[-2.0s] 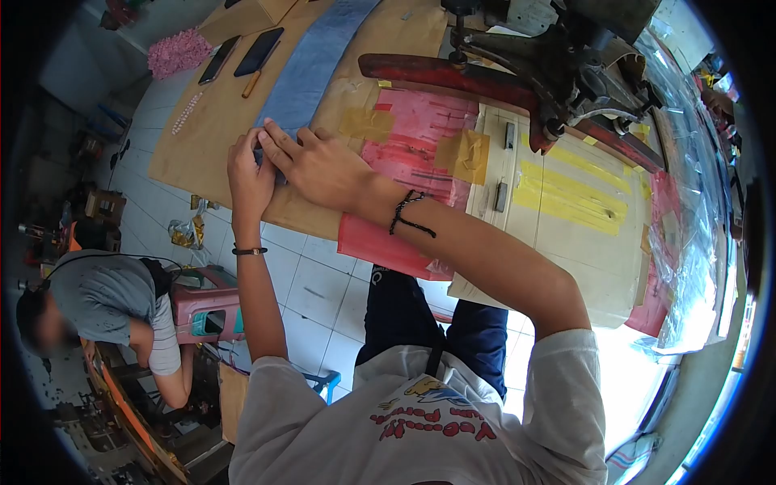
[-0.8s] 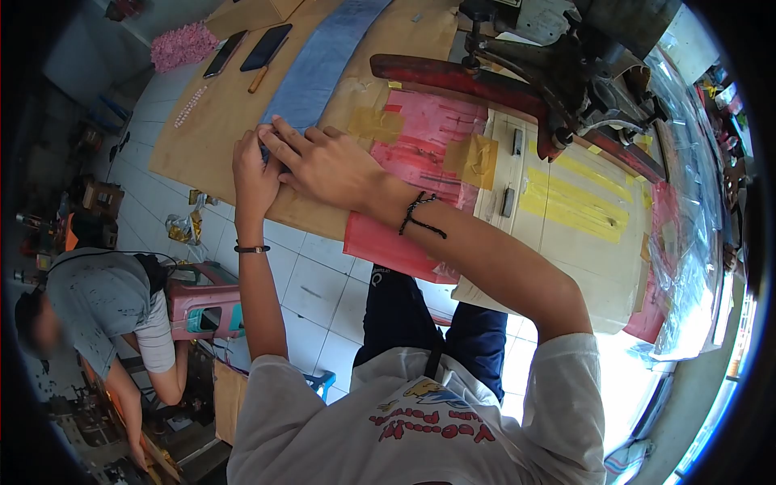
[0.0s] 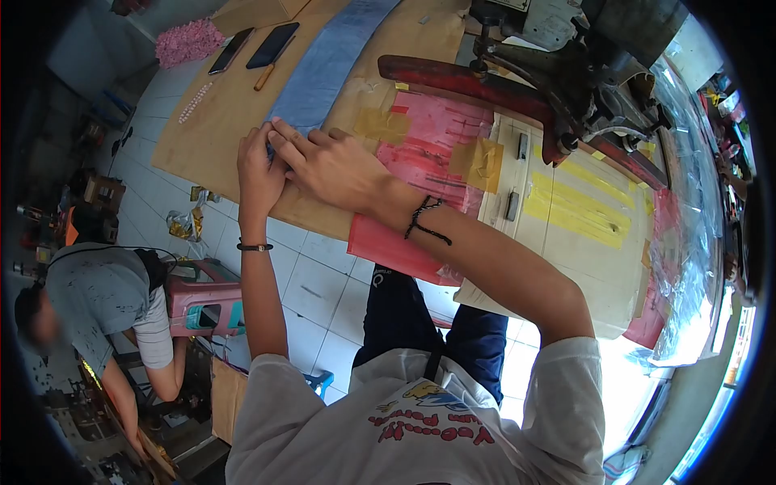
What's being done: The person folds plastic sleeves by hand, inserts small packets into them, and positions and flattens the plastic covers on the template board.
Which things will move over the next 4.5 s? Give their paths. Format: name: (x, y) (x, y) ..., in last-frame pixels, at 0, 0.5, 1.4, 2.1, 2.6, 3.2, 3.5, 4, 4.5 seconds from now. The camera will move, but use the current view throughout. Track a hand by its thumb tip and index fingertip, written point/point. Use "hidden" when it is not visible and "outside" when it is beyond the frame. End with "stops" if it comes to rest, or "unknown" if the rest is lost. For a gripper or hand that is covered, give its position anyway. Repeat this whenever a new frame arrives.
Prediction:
stack of long bluish plastic strips: (325, 63) (326, 63) (330, 57) (332, 56) (363, 76) stops
clear plastic sheet: hidden hidden hidden hidden (342, 59) (355, 72) (358, 75) (333, 86) (333, 96)
left hand: (285, 143)/(280, 127) (283, 142)/(280, 126) (282, 138)/(279, 125) (281, 133)/(280, 123) (285, 106)/(281, 122) (302, 103)/(290, 121) (307, 125)/(296, 142) (284, 144)/(297, 136) (284, 155)/(297, 146)
right hand: (295, 175)/(280, 134) (299, 173)/(283, 138) (299, 172)/(279, 128) (291, 178)/(280, 133) (311, 131)/(323, 121) (309, 137)/(328, 126) (313, 148)/(329, 134) (307, 140)/(306, 110) (320, 157)/(295, 130)

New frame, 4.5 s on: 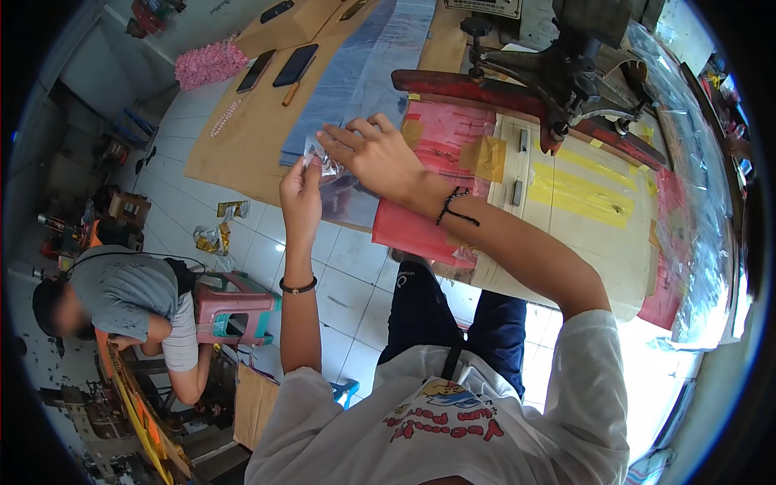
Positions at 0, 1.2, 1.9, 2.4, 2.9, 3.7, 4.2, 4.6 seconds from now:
clear plastic sheet: (354, 107) (347, 107) (349, 109) (350, 105) (349, 105) (361, 98) stops
right hand: (345, 158)/(323, 135) (339, 159)/(329, 136) (335, 158)/(327, 143) (338, 170)/(333, 163) (341, 167)/(336, 154) (337, 159)/(328, 145) stops

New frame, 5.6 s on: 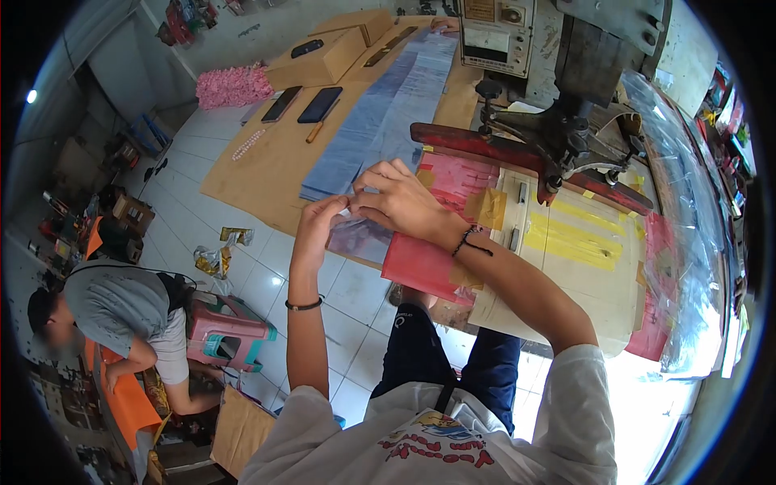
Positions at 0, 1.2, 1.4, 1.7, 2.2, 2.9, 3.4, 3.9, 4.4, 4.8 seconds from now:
clear plastic sheet: (381, 145) (370, 109) (365, 88) (327, 40) outside (251, 1) (228, 17) (220, 44) (212, 274) (254, 271)
clear plastic sheet: (390, 143) (401, 134) (396, 124) (396, 124) (396, 124) (396, 124) (396, 124) (396, 124) (396, 124) (396, 117)
left hand: (340, 197)/(354, 200) (300, 66)/(302, 68) (257, 61)/(259, 62) (221, 22)/(222, 24) outside outside outside (92, 22)/(103, 16) (121, 360)/(111, 332) (313, 318)/(302, 308)
right hand: (363, 214)/(358, 208) (365, 272)/(350, 226) (356, 270)/(342, 228) (358, 261)/(341, 225) (358, 261)/(339, 226) (358, 259)/(340, 224) (358, 260)/(340, 223) (357, 262)/(340, 225) (355, 235)/(356, 216) (371, 225)/(370, 215)

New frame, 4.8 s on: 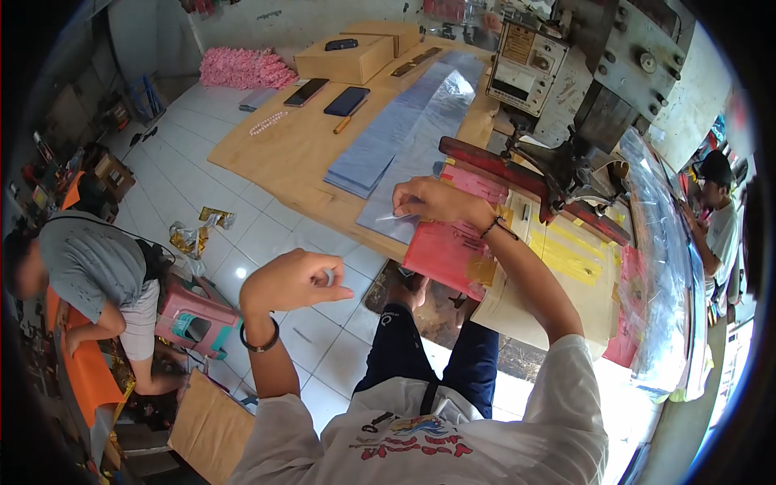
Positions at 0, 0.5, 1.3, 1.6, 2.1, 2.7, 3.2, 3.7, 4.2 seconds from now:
clear plastic sheet: (291, 240) (306, 260) (316, 249) (356, 217) (397, 176) (395, 182) (395, 167) (410, 171) (402, 170)
clear plastic sheet: (430, 127) (436, 120) (451, 19) (446, 30) (453, 27) (454, 53) (461, 47) (455, 50) (472, 41)
left hand: (347, 294)/(334, 284) (378, 253)/(390, 217) (389, 234)/(392, 218) (417, 142)/(398, 159) (422, 88)/(432, 106) (417, 96)/(423, 112) (420, 102)/(426, 106) (434, 89)/(437, 101) (432, 102)/(430, 116)
right hand: (399, 218)/(397, 209) (399, 207)/(396, 199) (455, 38)/(454, 39) (448, 69)/(449, 70) (457, 37)/(460, 39) (447, 78)/(460, 86) (440, 75)/(446, 74) (451, 69)/(446, 74) (430, 44)/(425, 38)

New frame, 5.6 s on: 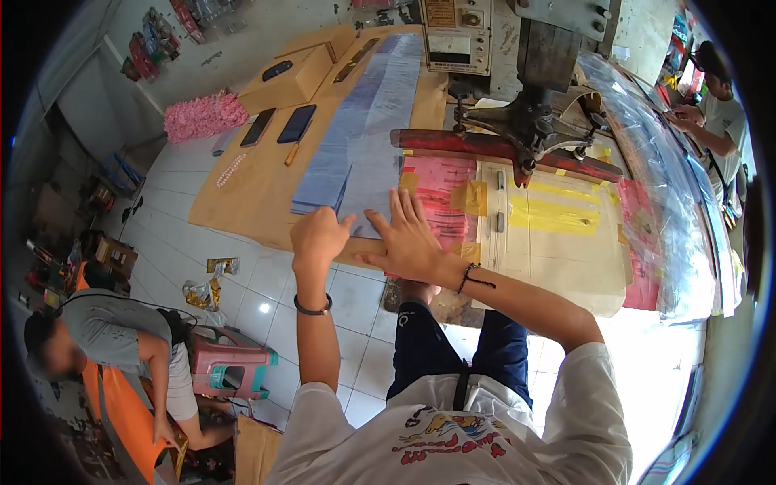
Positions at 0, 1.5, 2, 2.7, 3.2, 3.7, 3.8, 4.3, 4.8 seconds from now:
stack of long bluish plastic strips: (381, 133) (370, 117) (346, 122) stops
clear plastic sheet: (325, 273) (296, 239) (272, 252) (287, 290) (340, 276) (434, 270) (460, 292) (554, 287) (535, 256)
left hand: (352, 216)/(331, 222) (322, 168)/(312, 189) (282, 189)/(279, 205) (278, 202)/(265, 208) (325, 239)/(319, 215) (447, 227)/(437, 182) (456, 249)/(449, 229) (552, 331)/(553, 283) (489, 352)/(485, 348)
right hand: (362, 254)/(370, 207) (356, 221)/(356, 194) (336, 180)/(339, 155) (338, 183)/(341, 160) (338, 282)/(334, 274) (464, 204)/(442, 234) (492, 210)/(465, 243) (603, 253)/(580, 274) (590, 183)/(585, 186)

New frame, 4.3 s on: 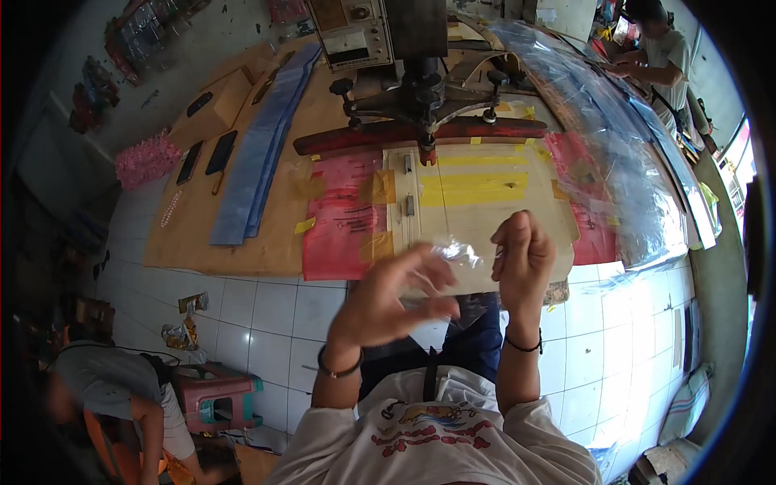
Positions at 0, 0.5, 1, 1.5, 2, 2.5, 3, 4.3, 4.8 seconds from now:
clear plastic sheet: (455, 261) (463, 232) (460, 254) (471, 256) (476, 245) (479, 252) (473, 239) (485, 236) (472, 253)
left hand: (459, 310)/(455, 257) (446, 337)/(441, 334) (444, 345)/(431, 332) (483, 346)/(493, 344) (491, 226)/(463, 176) (495, 250)/(466, 200) (493, 252)/(466, 206) (495, 270)/(481, 227) (474, 253)/(458, 216)
right hand: (508, 211)/(489, 241) (499, 143)/(497, 148) (481, 169)/(487, 169) (473, 176)/(482, 180) (485, 170)/(484, 155) (480, 204)/(483, 173) (461, 206)/(449, 177) (454, 204)/(435, 178) (461, 209)/(451, 185)

